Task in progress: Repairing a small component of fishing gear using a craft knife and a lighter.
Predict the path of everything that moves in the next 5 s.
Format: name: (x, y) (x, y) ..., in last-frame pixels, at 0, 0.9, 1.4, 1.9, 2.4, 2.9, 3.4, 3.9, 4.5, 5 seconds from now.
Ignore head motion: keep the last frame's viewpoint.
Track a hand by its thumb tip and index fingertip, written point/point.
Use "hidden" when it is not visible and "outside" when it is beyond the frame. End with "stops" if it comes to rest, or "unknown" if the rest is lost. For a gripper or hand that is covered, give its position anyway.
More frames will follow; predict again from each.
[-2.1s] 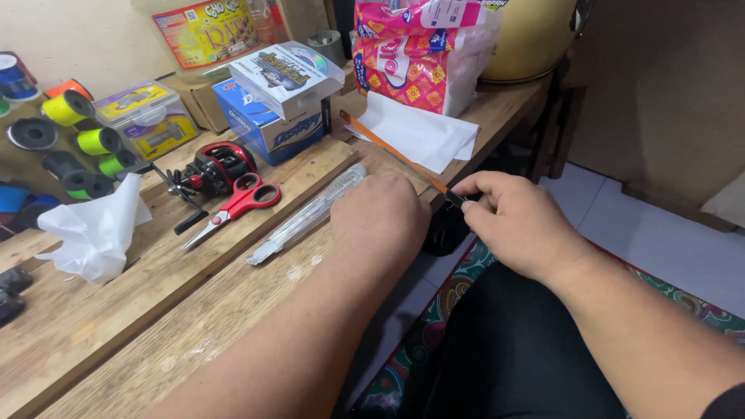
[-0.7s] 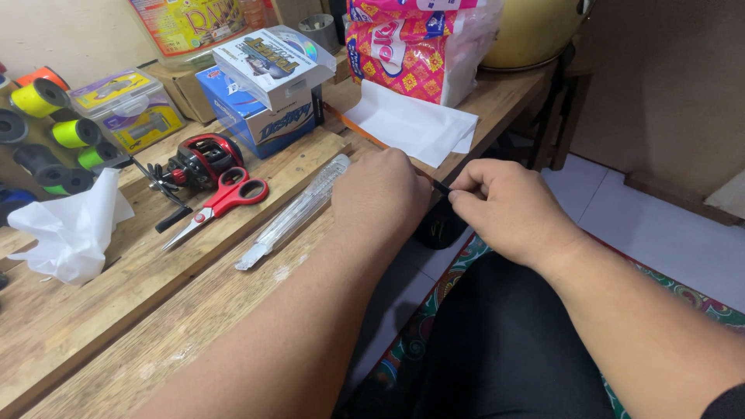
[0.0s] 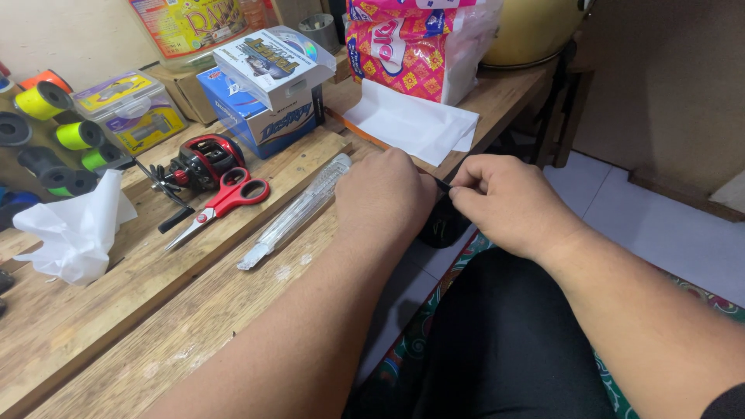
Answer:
thin black fishing rod section: hidden hidden (231, 338) (257, 322) (250, 329) (233, 340) (254, 325) (234, 339) (237, 343) (247, 336)
right hand: (453, 194)/(454, 196) (459, 202)/(464, 202) (455, 195)/(459, 196) (448, 195)/(453, 193) (454, 204)/(469, 207) (455, 206)/(469, 211) (462, 202)/(473, 206) (447, 195)/(459, 198) (448, 199)/(477, 210) (451, 202)/(479, 215)

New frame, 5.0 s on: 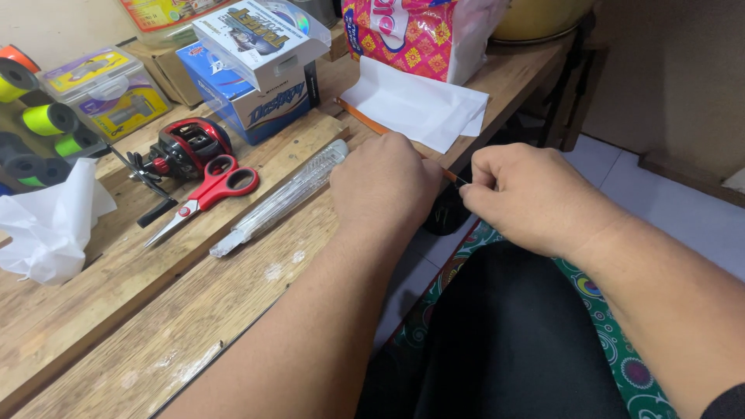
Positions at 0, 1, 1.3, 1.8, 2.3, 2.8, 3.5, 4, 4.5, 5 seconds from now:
orange hacksaw blade with black taped handle: (387, 132) (385, 131) (417, 155) (425, 163) (441, 170) (419, 154) (423, 158) stops
thin black fishing rod section: (239, 338) (225, 346) (228, 346) (233, 345) hidden hidden hidden (324, 264) (303, 286) (282, 304)
left hand: (425, 167)/(405, 175) (427, 166)/(407, 176) (418, 162)/(398, 169) (420, 171)/(407, 170) (425, 174)/(410, 174) (438, 185)/(423, 184) (431, 202)/(422, 191) (430, 201)/(420, 187) (434, 208)/(425, 188) (436, 208)/(429, 189)
right hand: (460, 192)/(490, 207) (457, 191)/(482, 198) (456, 191)/(486, 205) (466, 198)/(488, 207) (469, 198)/(494, 212) (475, 205)/(499, 216) (468, 196)/(490, 205) stops

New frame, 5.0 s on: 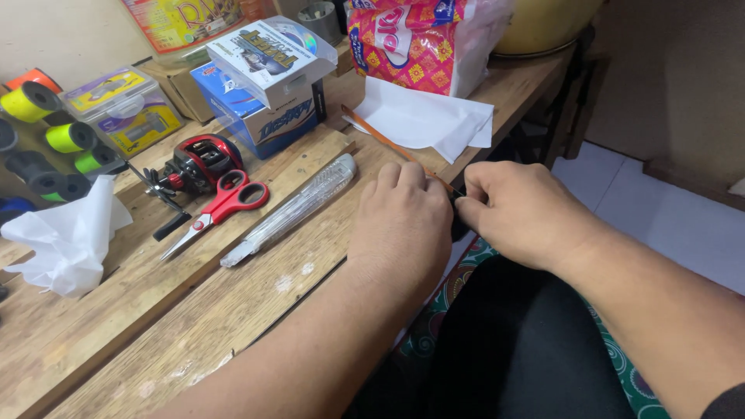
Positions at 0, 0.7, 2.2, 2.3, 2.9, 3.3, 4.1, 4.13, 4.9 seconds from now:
orange hacksaw blade with black taped handle: (424, 170) (428, 173) (415, 159) (416, 159) (460, 176) (436, 165) (341, 183) stops
thin black fishing rod section: (285, 312) hidden (348, 273) (351, 272) (335, 279) hidden hidden hidden outside
left hand: (434, 218)/(427, 200) (436, 217)/(426, 200) (445, 220)/(437, 197) (446, 219)/(439, 193) (430, 213)/(424, 200) (429, 214)/(412, 203) (304, 214)/(297, 216) (293, 216)/(288, 222) (163, 293)/(171, 298)
right hand: (461, 207)/(479, 210) (463, 210)/(488, 219) (466, 208)/(453, 193) (469, 210)/(453, 187) (503, 212)/(491, 188) (462, 198)/(447, 174) (356, 179)/(351, 173) (346, 185)/(339, 180) (236, 253)/(230, 243)

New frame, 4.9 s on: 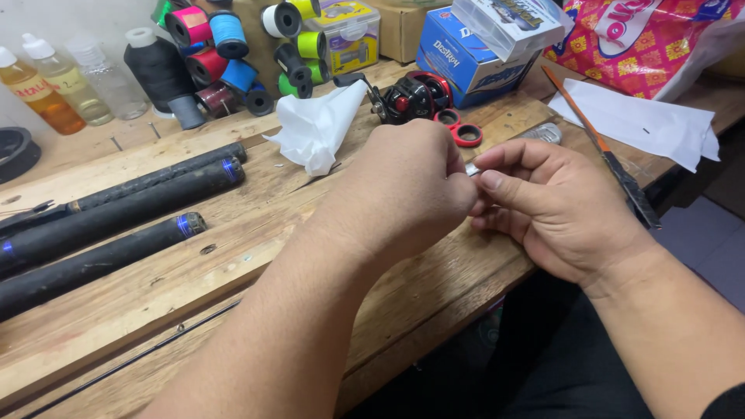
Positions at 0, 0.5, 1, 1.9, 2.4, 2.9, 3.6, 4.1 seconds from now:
thin black fishing rod section: (184, 331) (195, 336) (199, 335) (197, 344) (200, 345) stops
left hand: (461, 184)/(450, 193) (470, 197)/(461, 203) (476, 202)/(463, 207) (478, 199)/(464, 201) (478, 196)/(468, 196) (478, 190)/(469, 198) (475, 183)/(469, 191) (475, 181)/(467, 185)
right hand: (495, 174)/(483, 166) (501, 182)/(486, 177) (503, 182)/(489, 185) (509, 189)/(491, 184) (506, 181)/(493, 185) (505, 175)/(493, 180) (503, 177)/(493, 179) (503, 178)/(489, 173)

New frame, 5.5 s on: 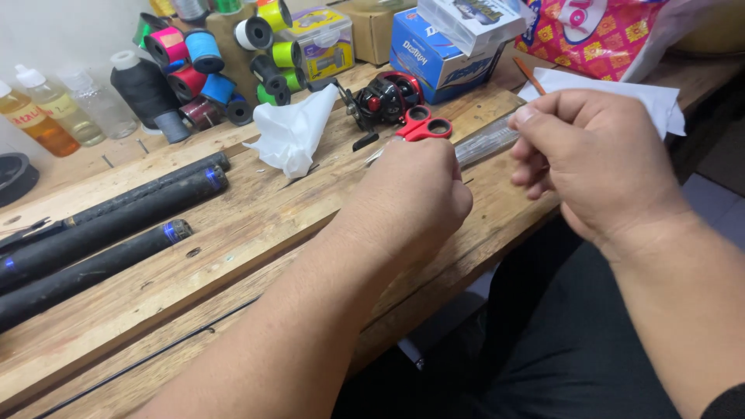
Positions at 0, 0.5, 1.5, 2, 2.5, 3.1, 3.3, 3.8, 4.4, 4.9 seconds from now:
orange hacksaw blade with black taped handle: (540, 90) (572, 124) (552, 133) stops
clear plastic craft knife: (478, 145) (478, 145) (448, 174) (392, 259) (398, 273) (398, 275) (400, 275) (405, 275) stops
thin black fishing rod section: (206, 326) (289, 308) (109, 354) (99, 350) (100, 355) (88, 358) (88, 354) (70, 372) (67, 377) (67, 382)
left hand: (454, 187)/(445, 194) (541, 183)/(522, 184) (368, 181)/(344, 185) (345, 187)/(338, 200) (356, 193)/(344, 196) (348, 189)/(345, 196) (348, 188)/(344, 197) (356, 190)/(347, 203) stops
right hand: (522, 111)/(513, 131) (576, 160)/(593, 142) (438, 194)/(442, 168) (361, 182)/(370, 214) (356, 195)/(375, 219) (357, 198)/(376, 219) (355, 193)/(377, 220) (356, 199)/(381, 223) (361, 200)/(382, 225) (365, 198)/(386, 225)

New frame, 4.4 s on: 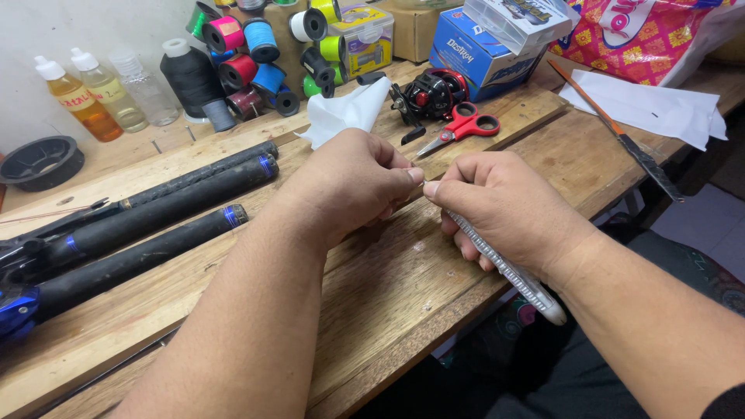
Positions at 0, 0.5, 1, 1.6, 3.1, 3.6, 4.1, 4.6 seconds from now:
thin black fishing rod section: (142, 351) (142, 357) (141, 360) (130, 367) (147, 360) (155, 355) (156, 351) (162, 345)
right hand: (428, 186)/(447, 211) (432, 184)/(451, 212) (432, 186)/(447, 211) (428, 189)/(447, 213) (440, 175)/(453, 205) (430, 187)/(447, 211) (440, 181)/(452, 209) (434, 185)/(448, 210)

